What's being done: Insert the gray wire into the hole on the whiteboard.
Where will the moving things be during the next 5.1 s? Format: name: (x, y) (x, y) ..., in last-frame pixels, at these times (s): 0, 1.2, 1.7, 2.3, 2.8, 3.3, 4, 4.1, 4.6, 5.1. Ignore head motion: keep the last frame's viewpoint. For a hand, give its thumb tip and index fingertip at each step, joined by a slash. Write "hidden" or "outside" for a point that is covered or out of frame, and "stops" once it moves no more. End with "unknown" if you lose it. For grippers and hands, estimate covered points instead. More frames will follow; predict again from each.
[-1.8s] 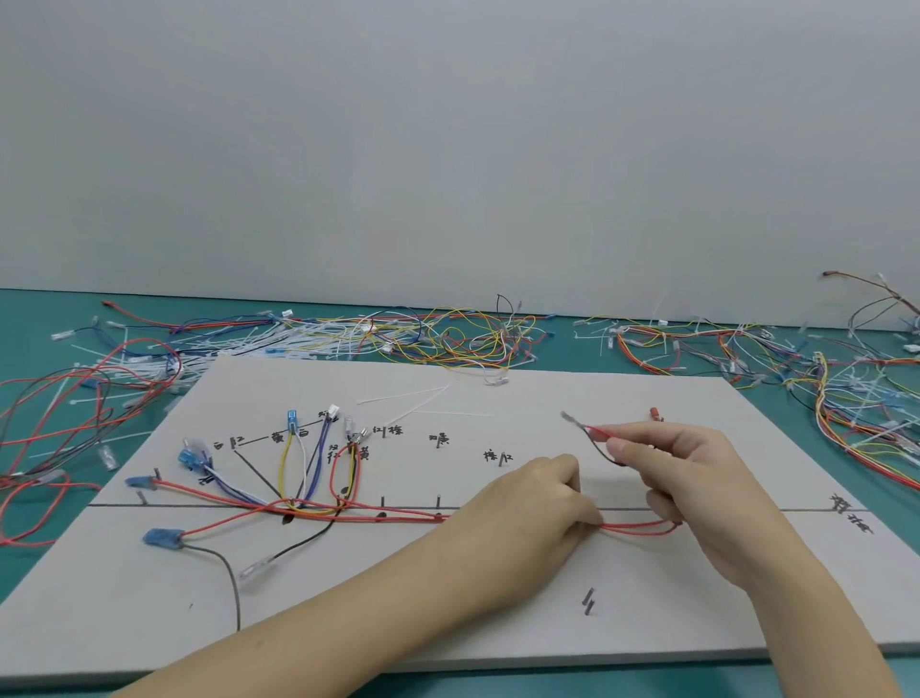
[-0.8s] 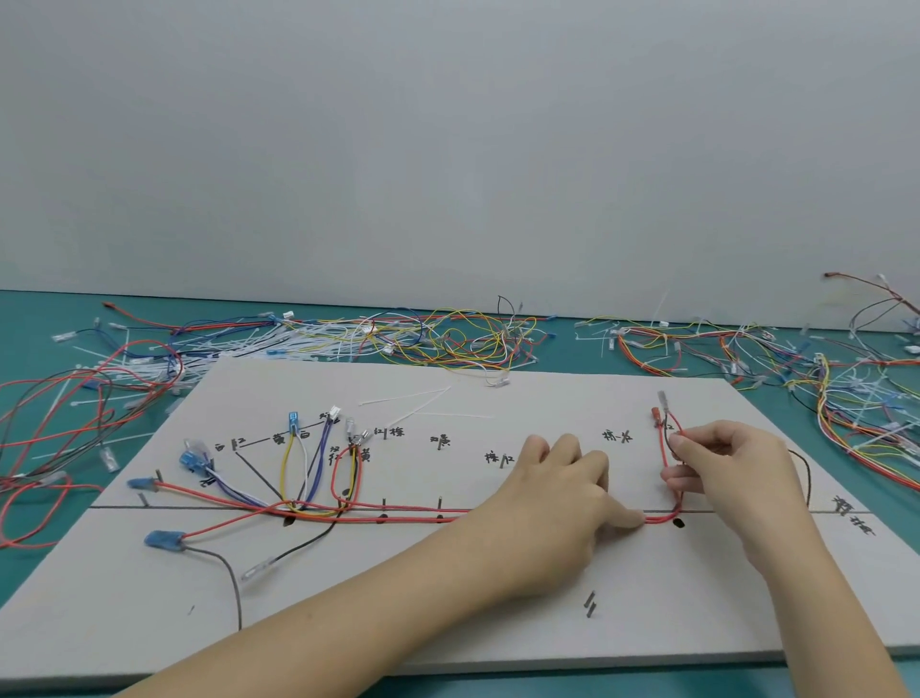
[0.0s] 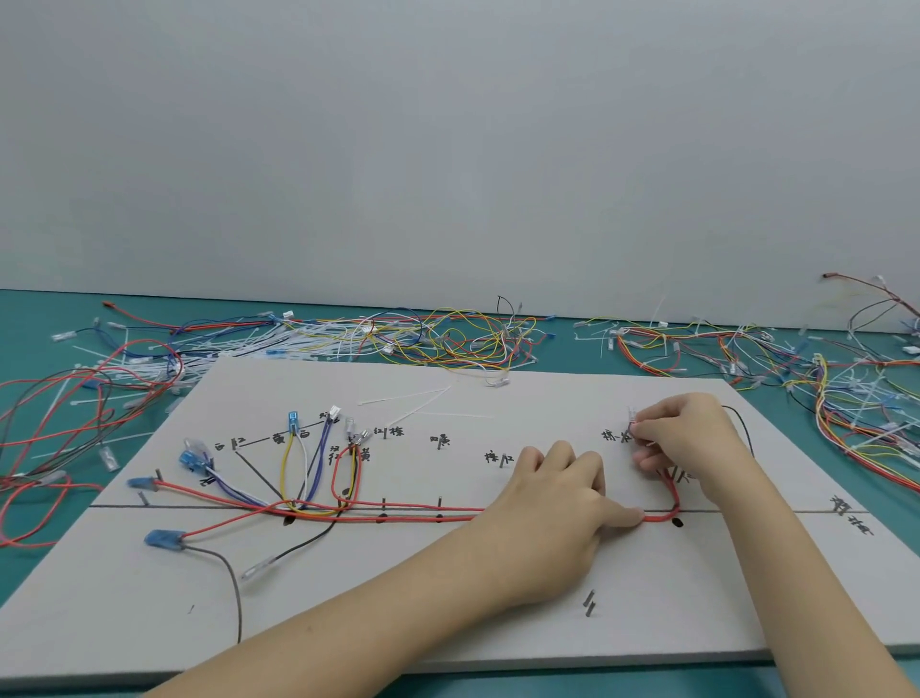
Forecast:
gray wire joined to a red lead: (730, 410) (721, 415) (713, 393) (707, 431) (704, 453) (701, 512) (709, 549) (713, 548) (696, 521) (696, 511)
left hand: (599, 499)/(651, 493) (605, 500)/(652, 489) (605, 501)/(656, 492) (584, 503)/(624, 509) (601, 487)/(608, 474) (604, 486)/(622, 450) (633, 505)/(658, 498) (645, 503)/(660, 502) (679, 506)/(671, 506) (669, 502)/(681, 506)
right hand: (642, 434)/(636, 436) (627, 426)/(631, 432) (634, 427)/(627, 428) (627, 467)/(628, 468) (634, 479)/(628, 494) (607, 503)/(612, 437) (627, 560)/(632, 511) (629, 562)/(631, 515) (715, 512)/(685, 502) (688, 460)/(680, 467)

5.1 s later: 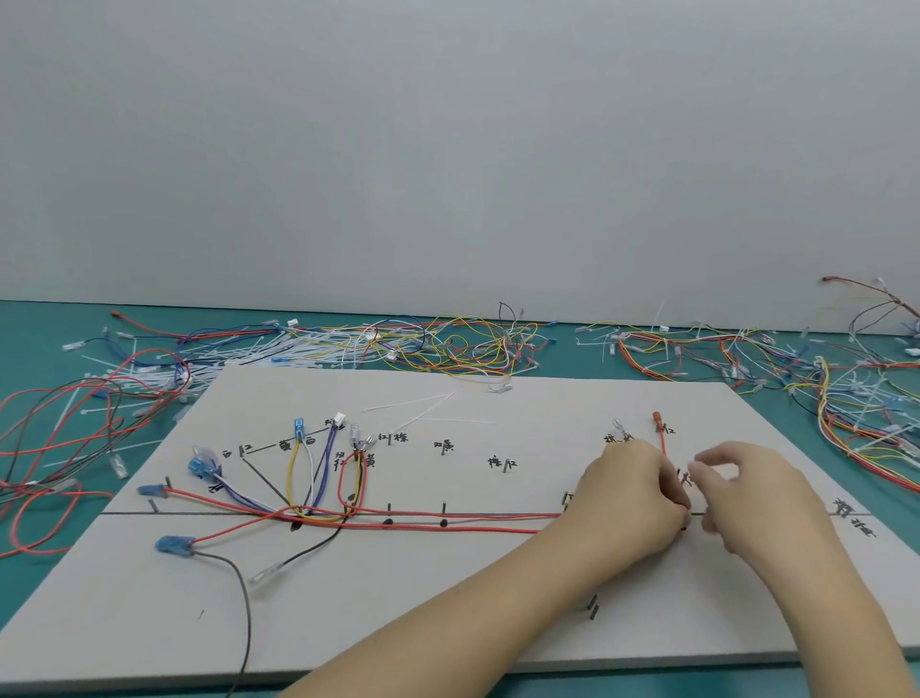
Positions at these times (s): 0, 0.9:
gray wire joined to a red lead: (699, 514) (686, 441)

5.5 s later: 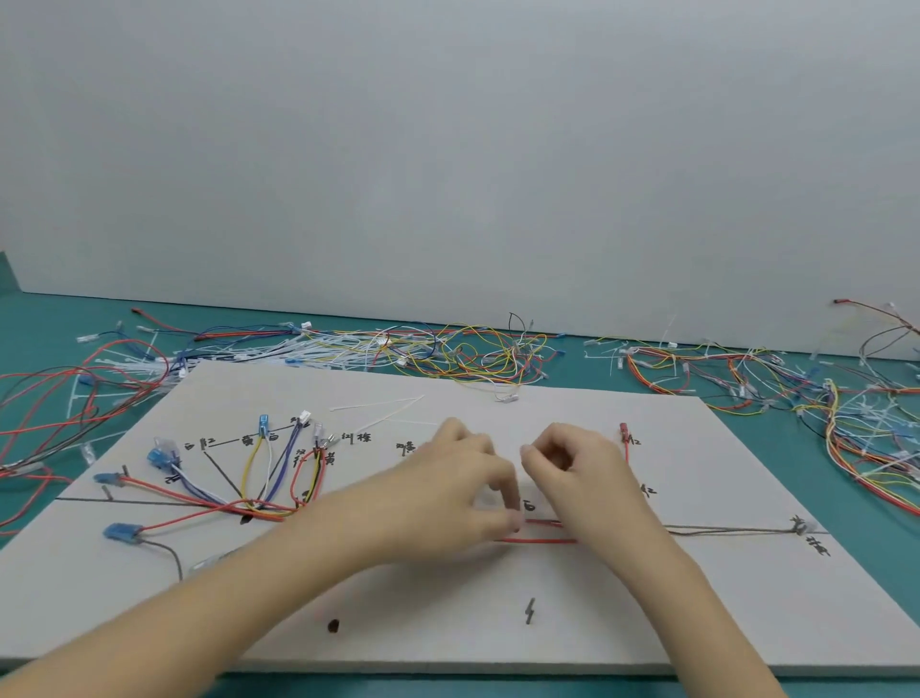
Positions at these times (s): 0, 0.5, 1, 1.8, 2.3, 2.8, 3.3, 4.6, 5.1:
left hand: (519, 506)/(514, 501) (326, 460)/(271, 454) (350, 461)/(345, 461) (330, 492)/(307, 467) (321, 481)/(309, 477) (318, 457)/(305, 462) (353, 446)/(338, 451) (353, 453)/(327, 462) (337, 407)/(329, 443)
right hand: (522, 447)/(532, 476) (515, 496)/(544, 506) (543, 504)/(571, 518) (608, 456)/(628, 481) (520, 512)/(549, 531) (521, 527)/(548, 541) (544, 507)/(576, 520) (539, 514)/(566, 528) (529, 484)/(547, 501)

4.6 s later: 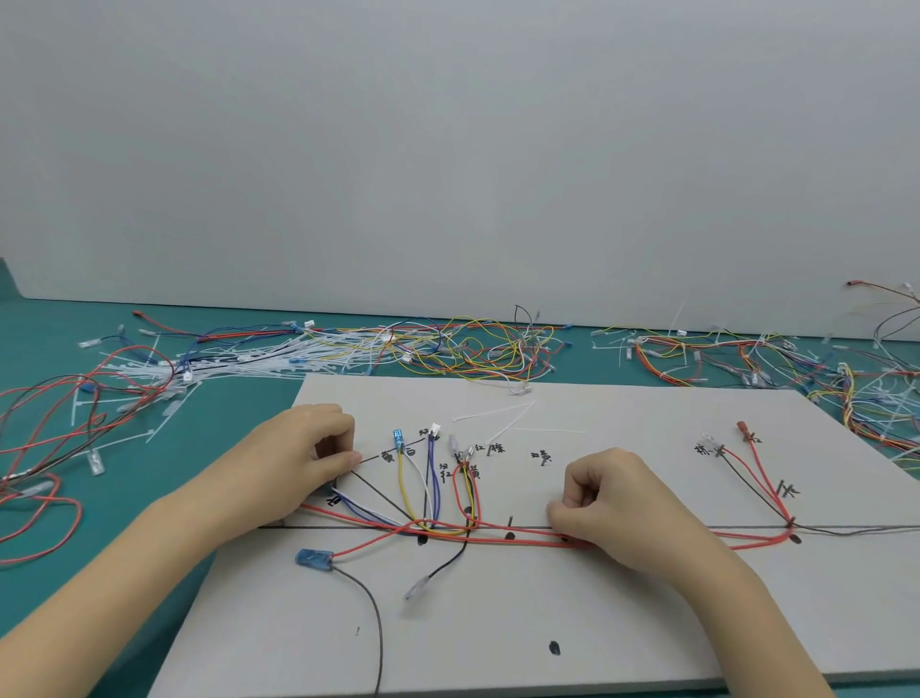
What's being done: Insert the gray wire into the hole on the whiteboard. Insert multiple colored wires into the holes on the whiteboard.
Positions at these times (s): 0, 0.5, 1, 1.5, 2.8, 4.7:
multicolored wire bundle with white connector: (489, 348) (489, 348) (489, 348) (496, 364) (531, 394) (524, 342)
left hand: (360, 453)/(335, 463) (343, 407)/(336, 444) (333, 423)/(324, 455) (336, 428)/(321, 456) (466, 339)/(473, 340) (443, 339)/(447, 349)
right hand: (552, 511)/(580, 525) (541, 481)/(560, 498) (507, 409)/(498, 372) (510, 402)/(496, 391) (564, 413)/(558, 427) (564, 292)/(504, 312)

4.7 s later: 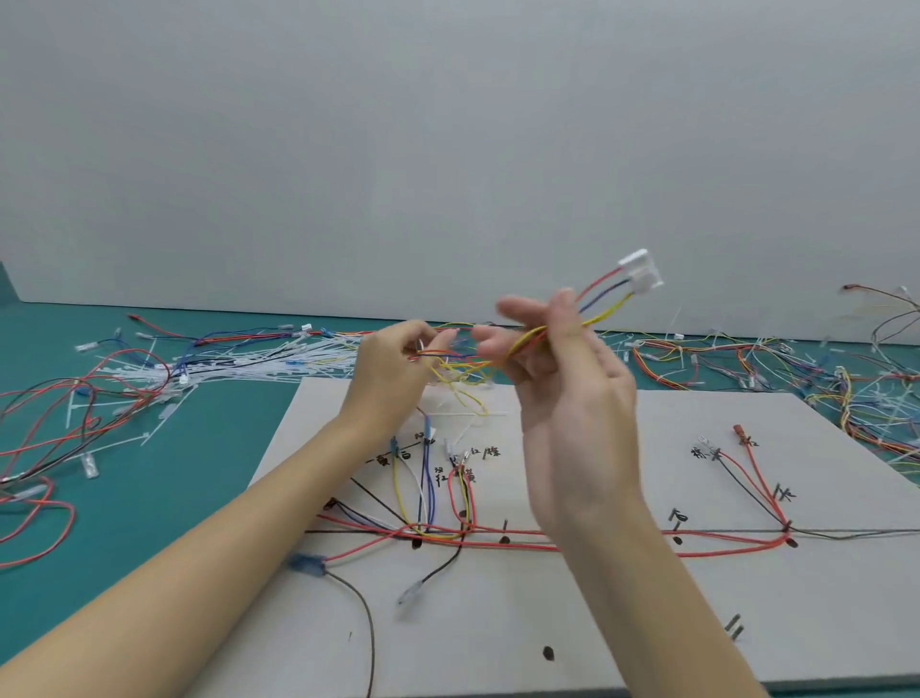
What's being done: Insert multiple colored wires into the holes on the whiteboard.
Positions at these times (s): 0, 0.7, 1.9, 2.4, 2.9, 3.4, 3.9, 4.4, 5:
multicolored wire bundle with white connector: (517, 345) (545, 394) (508, 416) (511, 427) (535, 443) (558, 418) (494, 432) (555, 430) (566, 439)
left hand: (439, 343)/(442, 353) (385, 358)/(405, 341) (442, 375)/(434, 336) (460, 417)/(461, 396) (439, 397)/(429, 398) (426, 372)/(417, 384) (430, 352)/(436, 382) (405, 337)/(411, 379) (335, 422)/(379, 359)
right hand: (556, 295)/(495, 315) (606, 347)/(585, 339) (490, 390)/(471, 406) (508, 376)/(486, 388) (575, 342)/(556, 353) (622, 343)/(631, 349) (455, 414)/(458, 429) (569, 345)/(555, 352) (597, 333)/(604, 356)

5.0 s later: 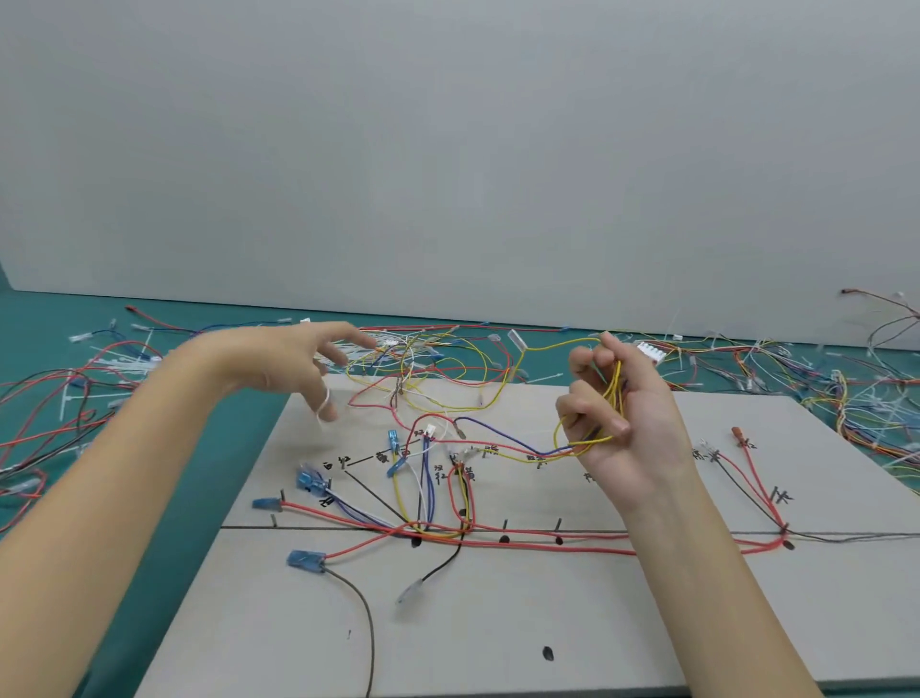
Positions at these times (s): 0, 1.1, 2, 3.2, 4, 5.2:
multicolored wire bundle with white connector: (568, 439) (536, 452) (511, 437) (587, 404) (580, 420) (551, 439)
left hand: (334, 418)/(379, 355) (479, 357)/(455, 392) (469, 403)/(462, 418) (409, 348)/(401, 356) (426, 365)/(414, 370) (415, 396)/(475, 347)
right hand: (600, 333)/(608, 357) (514, 367)/(512, 336) (456, 415)/(481, 387) (581, 356)/(580, 342) (588, 399)/(602, 387) (545, 429)/(545, 425)

